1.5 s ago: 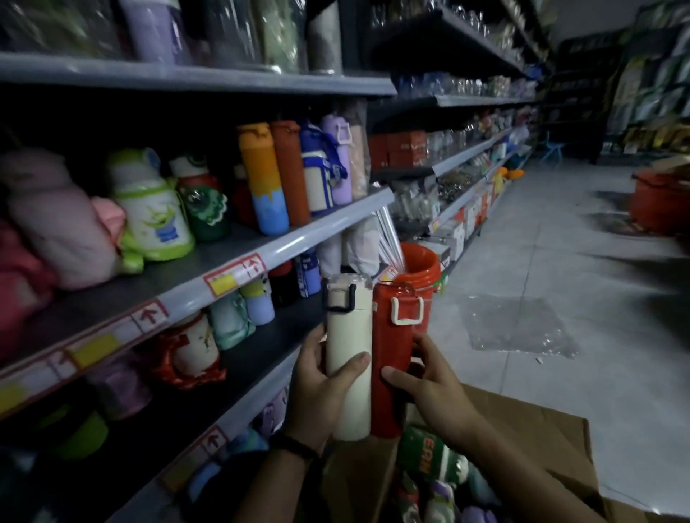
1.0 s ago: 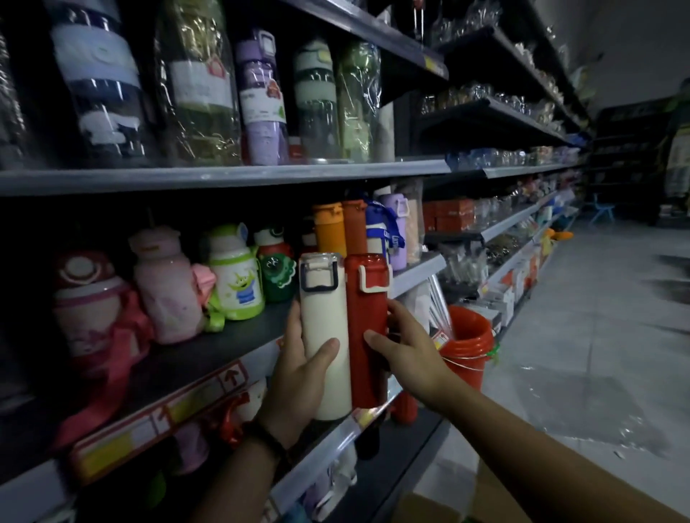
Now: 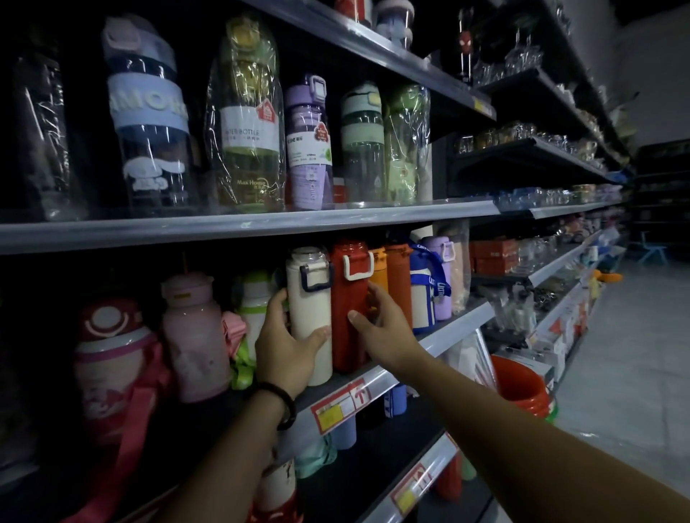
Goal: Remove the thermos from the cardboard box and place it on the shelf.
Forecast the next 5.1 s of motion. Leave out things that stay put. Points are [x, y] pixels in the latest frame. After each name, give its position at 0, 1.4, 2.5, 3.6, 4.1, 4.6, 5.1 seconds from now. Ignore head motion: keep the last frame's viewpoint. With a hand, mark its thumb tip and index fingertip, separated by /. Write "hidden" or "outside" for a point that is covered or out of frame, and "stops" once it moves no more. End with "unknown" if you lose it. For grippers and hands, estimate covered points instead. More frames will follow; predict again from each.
tall white thermos with black handle: [310, 315] [329, 320] stops
tall pink thermos: hidden hidden outside outside outside outside [472, 500]
left hand: [330, 326]/[294, 288] [359, 370]/[322, 332] outside outside outside outside outside/[432, 468]
right hand: [353, 311]/[361, 278] [404, 371]/[415, 374] outside outside outside outside outside

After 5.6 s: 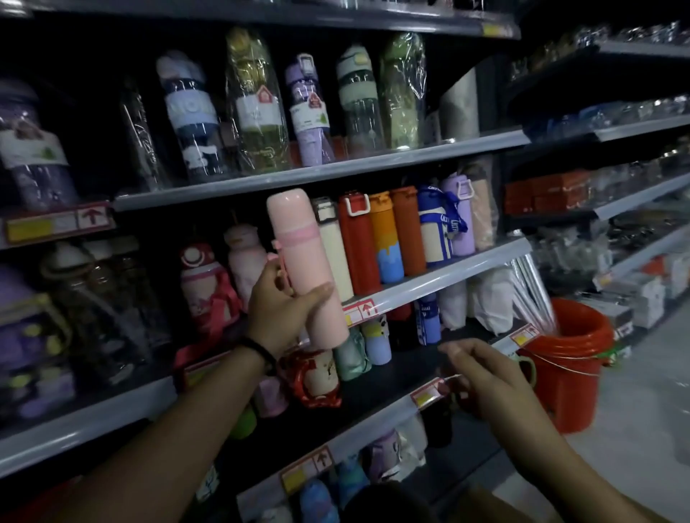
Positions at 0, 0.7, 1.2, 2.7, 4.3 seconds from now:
tall pink thermos: [307, 270] [288, 247] [293, 257] [315, 264] [315, 264]
left hand: [332, 286]/[301, 265] [308, 273]/[276, 244] [312, 269]/[283, 256] [501, 456]/[501, 446] outside
right hand: [451, 349]/[441, 361] [433, 334]/[417, 343] [433, 337]/[418, 344] [535, 459]/[533, 466] outside

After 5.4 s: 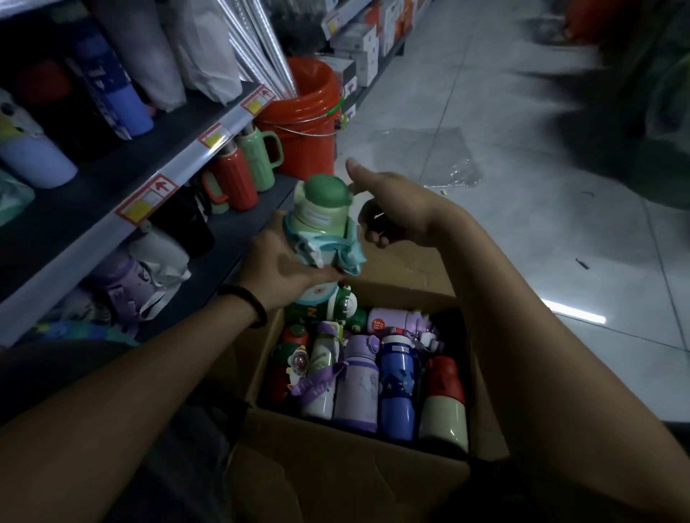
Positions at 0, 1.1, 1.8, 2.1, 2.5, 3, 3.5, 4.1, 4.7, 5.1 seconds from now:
light teal bottle with green lid and strap: [320, 239] [257, 232] [240, 242] [235, 251] [220, 250] [200, 281] [195, 280] [180, 259] outside hidden
dark green bottle with white lid: [332, 305] [324, 300] [314, 290] [305, 257] [286, 241] [264, 276] [265, 271] [254, 248] [70, 164] outside
left hand: [349, 270]/[313, 227] [290, 261]/[276, 244] [277, 267]/[253, 240] [269, 276]/[241, 250] [261, 277]/[229, 248] [239, 293]/[227, 274] [230, 286]/[224, 271] [218, 270]/[194, 246] [3, 243]/outside unknown
right hand: [350, 162]/[349, 201] [334, 314]/[340, 304] [320, 289]/[336, 278] [309, 244]/[325, 237] [285, 198]/[291, 214] [271, 236]/[258, 242] [269, 269]/[262, 253] [260, 256]/[253, 248] [78, 176]/[104, 136] outside

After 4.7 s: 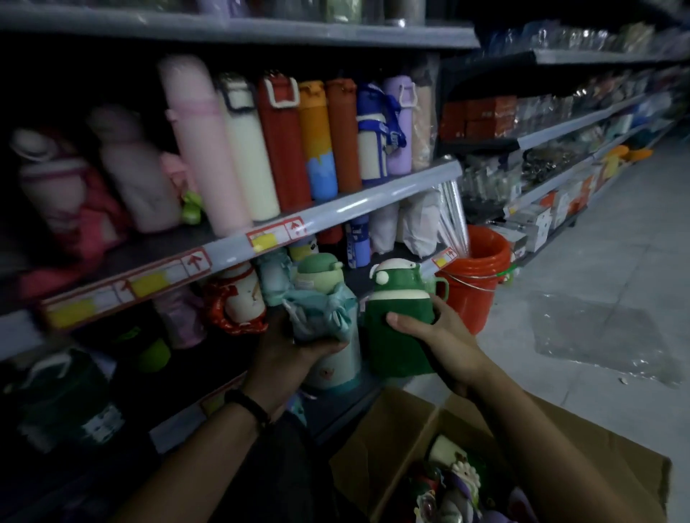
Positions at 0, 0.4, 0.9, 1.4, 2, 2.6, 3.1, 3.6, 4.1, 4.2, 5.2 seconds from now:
light teal bottle with green lid and strap: [325, 321] [153, 265] [40, 181] [58, 187] [35, 203] [37, 201] [32, 203] [18, 200] outside outside hidden
dark green bottle with white lid: [399, 318] [256, 261] [134, 165] [114, 161] [131, 172] [126, 189] [128, 194] [118, 193] [100, 192] [100, 192] hidden
left hand: [349, 345]/[330, 305] [191, 286]/[164, 248] [91, 204]/[62, 164] [104, 199]/[90, 173] [76, 217]/[44, 197] [76, 229]/[25, 205] [70, 230]/[18, 207] [84, 246]/outside [148, 278]/[92, 241] [199, 281]/[173, 256] [491, 395]/[484, 386]
right hand: [389, 320]/[396, 296] [242, 271]/[263, 239] [101, 174]/[162, 129] [88, 183]/[140, 114] [123, 197]/[158, 132] [117, 200]/[145, 161] [126, 211]/[163, 157] [149, 226]/[167, 192] [162, 239]/[178, 219] [173, 253]/[201, 227] [510, 409]/[512, 400]

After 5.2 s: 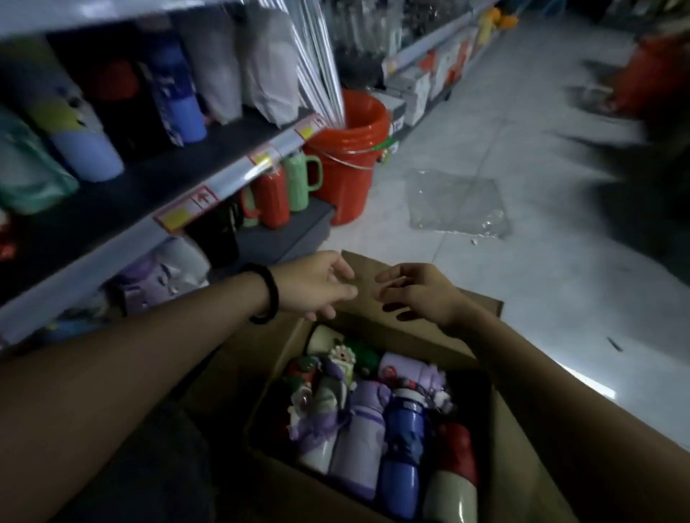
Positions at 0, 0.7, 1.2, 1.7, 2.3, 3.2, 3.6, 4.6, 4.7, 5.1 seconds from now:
blue cartoon thermos: [403, 451] [403, 451] [403, 451] [408, 425] [330, 273] [220, 93] [219, 62] [237, 76] [240, 76] [246, 78]
left hand: [357, 288]/[351, 277] [387, 331]/[384, 322] [379, 344]/[376, 336] [373, 342]/[370, 333] [371, 299]/[350, 258] [245, 183]/[239, 169] [234, 137]/[208, 99] [260, 132]/[230, 87] [259, 132]/[232, 89] [253, 134]/[237, 96]
right hand: [379, 296]/[382, 286] [399, 408]/[411, 384] [400, 387]/[408, 357] [390, 383]/[395, 361] [326, 221]/[352, 220] [213, 79]/[255, 81] [217, 53]/[253, 49] [238, 103]/[255, 69] [239, 102]/[257, 75] [245, 104]/[264, 87]

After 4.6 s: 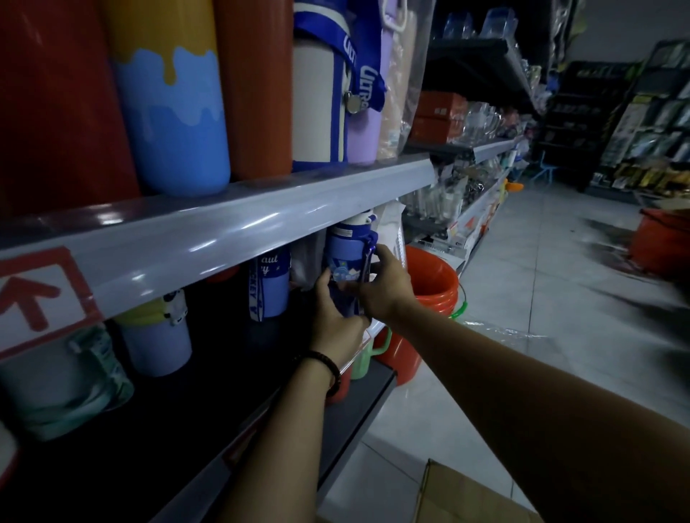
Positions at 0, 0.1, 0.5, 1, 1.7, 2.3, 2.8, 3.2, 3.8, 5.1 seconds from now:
cream thermos with red top: outside outside outside outside outside outside outside outside outside [345, 305]
left hand: [364, 321]/[335, 269] [363, 322]/[337, 271] [353, 321]/[337, 276] [397, 335]/[391, 307] outside outside outside outside [476, 458]/[420, 398] [334, 311]/[287, 268]
right hand: [341, 287]/[362, 251] [342, 284]/[362, 256] [346, 285]/[365, 266] [407, 326]/[412, 318] outside outside outside outside [447, 452]/[459, 369] [410, 446]/[421, 417]

